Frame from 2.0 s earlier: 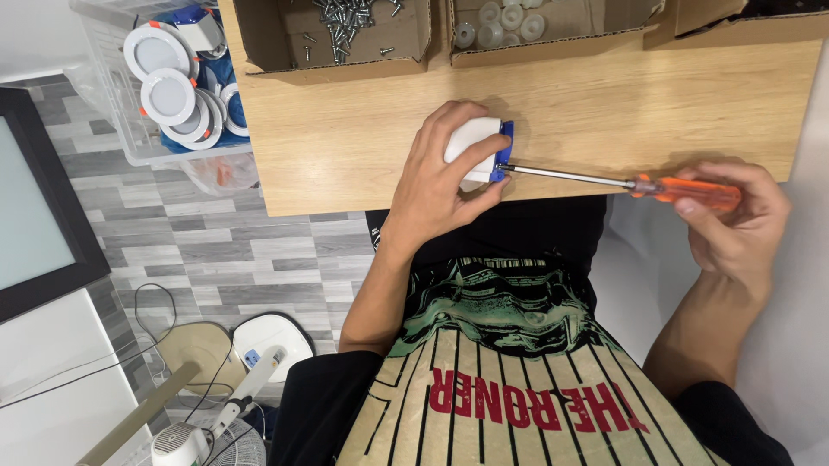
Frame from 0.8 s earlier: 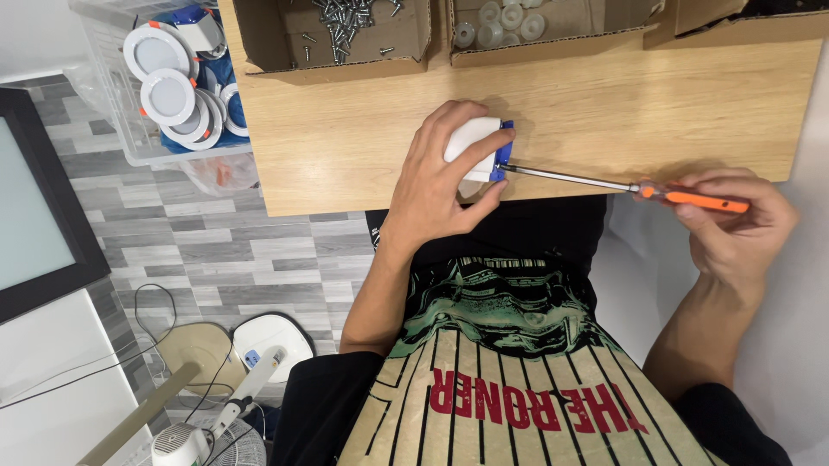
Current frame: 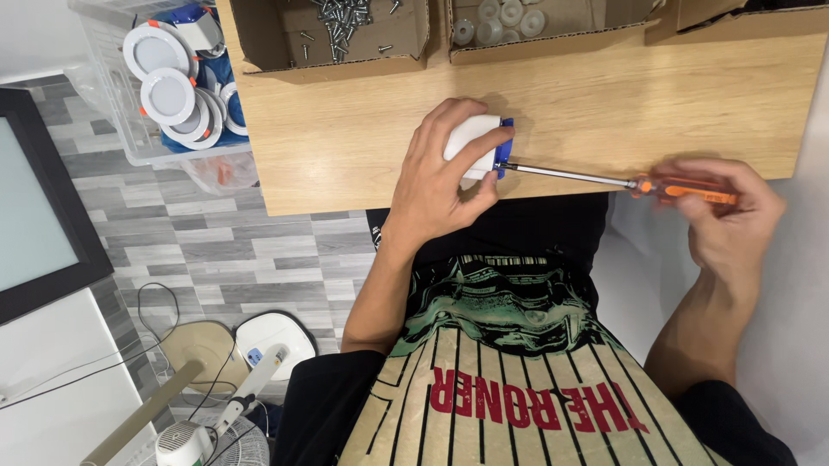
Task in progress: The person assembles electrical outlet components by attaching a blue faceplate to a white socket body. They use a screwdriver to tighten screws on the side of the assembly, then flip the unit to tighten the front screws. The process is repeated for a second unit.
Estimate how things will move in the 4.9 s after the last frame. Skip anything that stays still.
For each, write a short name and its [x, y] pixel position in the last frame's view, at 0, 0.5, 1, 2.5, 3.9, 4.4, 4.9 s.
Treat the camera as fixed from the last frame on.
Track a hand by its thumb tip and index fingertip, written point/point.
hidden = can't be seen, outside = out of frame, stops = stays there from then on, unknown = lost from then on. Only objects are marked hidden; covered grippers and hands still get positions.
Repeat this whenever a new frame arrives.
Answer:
orange-handled screwdriver: [641, 186] [645, 189] [648, 187] [681, 194] [676, 179] [666, 189] [655, 195]
left hand: [498, 175]/[509, 139] [498, 174]/[510, 139] [498, 173]/[511, 139] [423, 83]/[414, 81] [523, 191]/[493, 169] [520, 189]/[510, 167] [517, 188]/[517, 163]
right hand: [686, 198]/[683, 173] [666, 223]/[696, 181] [680, 220]/[705, 180] [720, 224]/[747, 209] [762, 190]/[763, 179] [749, 199]/[749, 184] [703, 193]/[700, 189]

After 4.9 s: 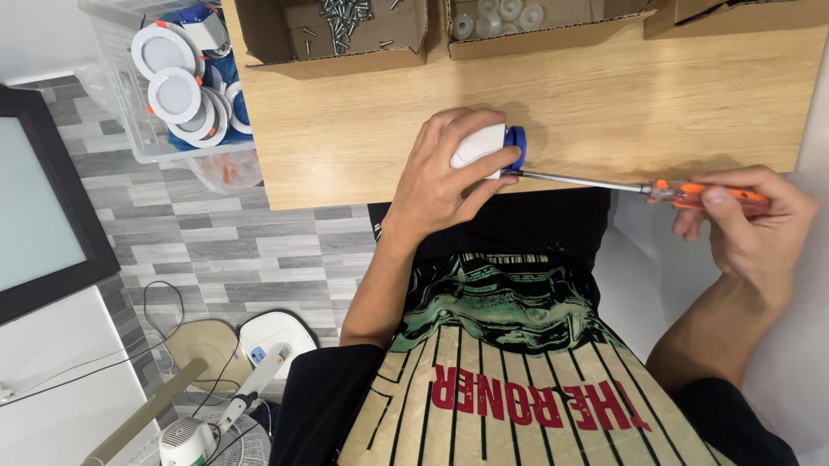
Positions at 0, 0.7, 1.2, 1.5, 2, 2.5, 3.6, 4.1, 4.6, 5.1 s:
left hand: [518, 182]/[518, 157] [515, 179]/[522, 158] [515, 179]/[521, 159] [516, 180]/[521, 158] [515, 179]/[522, 158] [501, 177]/[521, 159] stops
right hand: [706, 187]/[703, 184] [704, 206]/[705, 172] [707, 197]/[710, 180] [699, 215]/[711, 177] [676, 202]/[706, 176] [681, 199]/[711, 181] [695, 196]/[703, 178] [710, 185]/[697, 176] [679, 204]/[715, 186] [697, 194]/[711, 177]

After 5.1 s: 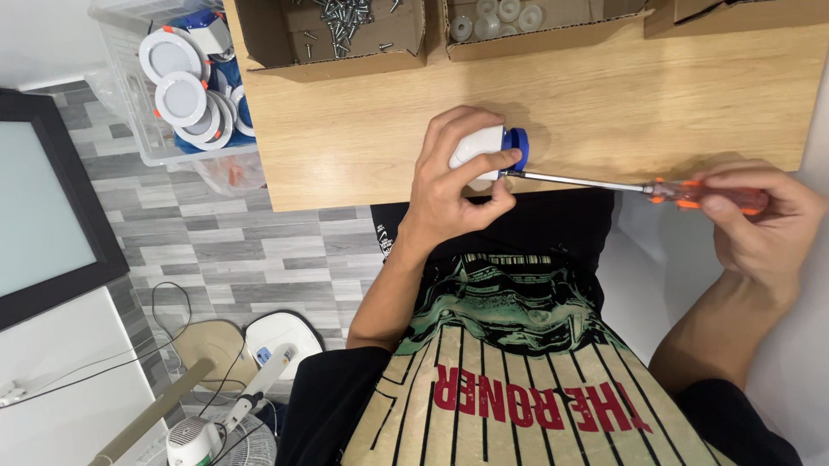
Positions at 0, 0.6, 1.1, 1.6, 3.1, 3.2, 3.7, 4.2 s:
orange-handled screwdriver: [657, 190] [660, 189] [682, 195] [701, 194] [653, 190] [654, 191] [640, 189] [632, 195]
left hand: [505, 179]/[519, 163] [506, 177]/[516, 168] [521, 180]/[516, 177] [347, 37]/[334, 49] [517, 185]/[510, 166] [517, 187]/[511, 166] [516, 191]/[514, 170] [518, 192]/[515, 174]
right hand: [699, 193]/[713, 176] [746, 182]/[715, 169] [740, 215]/[760, 200] [771, 228]/[779, 208] [722, 208]/[728, 193] [724, 209]/[730, 196] [713, 186]/[685, 197] [677, 220]/[679, 190]

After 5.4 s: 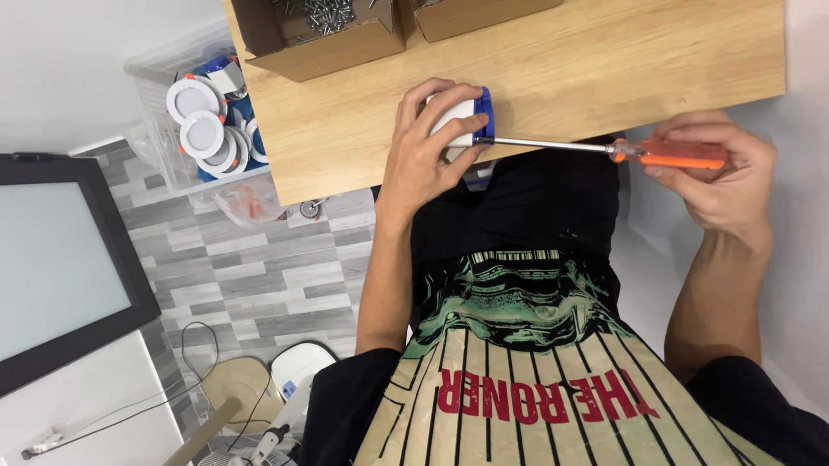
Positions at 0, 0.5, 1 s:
right hand: [645, 182]/[671, 146] [644, 179]/[671, 149] [653, 162]/[668, 149]

